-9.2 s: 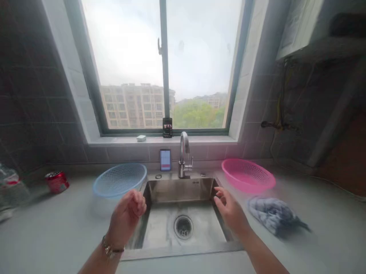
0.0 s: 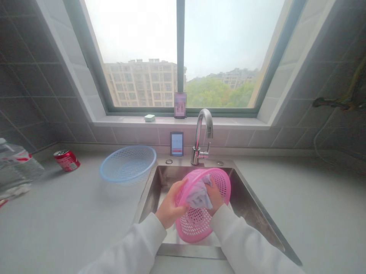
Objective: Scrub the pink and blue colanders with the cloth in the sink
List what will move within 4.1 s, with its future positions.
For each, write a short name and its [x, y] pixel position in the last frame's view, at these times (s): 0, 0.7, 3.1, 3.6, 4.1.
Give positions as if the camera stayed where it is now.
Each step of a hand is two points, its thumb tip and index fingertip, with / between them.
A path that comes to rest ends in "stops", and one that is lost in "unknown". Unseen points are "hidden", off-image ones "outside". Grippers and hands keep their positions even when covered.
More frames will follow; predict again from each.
pink plastic colander: [201, 205] [198, 203] [187, 196] [192, 197] [201, 188]
grey-blue striped cloth: [198, 194] [190, 209] [198, 207] [198, 208] [202, 202]
right hand: [198, 184]/[198, 178] [183, 202]/[179, 192] [194, 189]/[196, 184] [193, 189]/[195, 183] [195, 188]/[195, 178]

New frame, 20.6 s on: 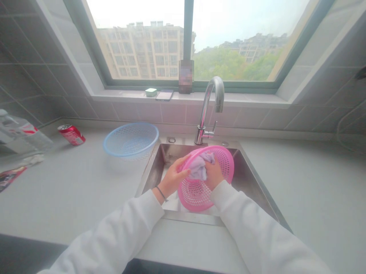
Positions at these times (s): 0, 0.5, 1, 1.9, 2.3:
grey-blue striped cloth: [199, 167] [192, 172] [190, 182] [190, 177] [196, 164]
right hand: [199, 161]/[202, 154] [191, 169]/[190, 161] [188, 175]/[184, 169] [189, 173]/[187, 163] [197, 161]/[198, 155]

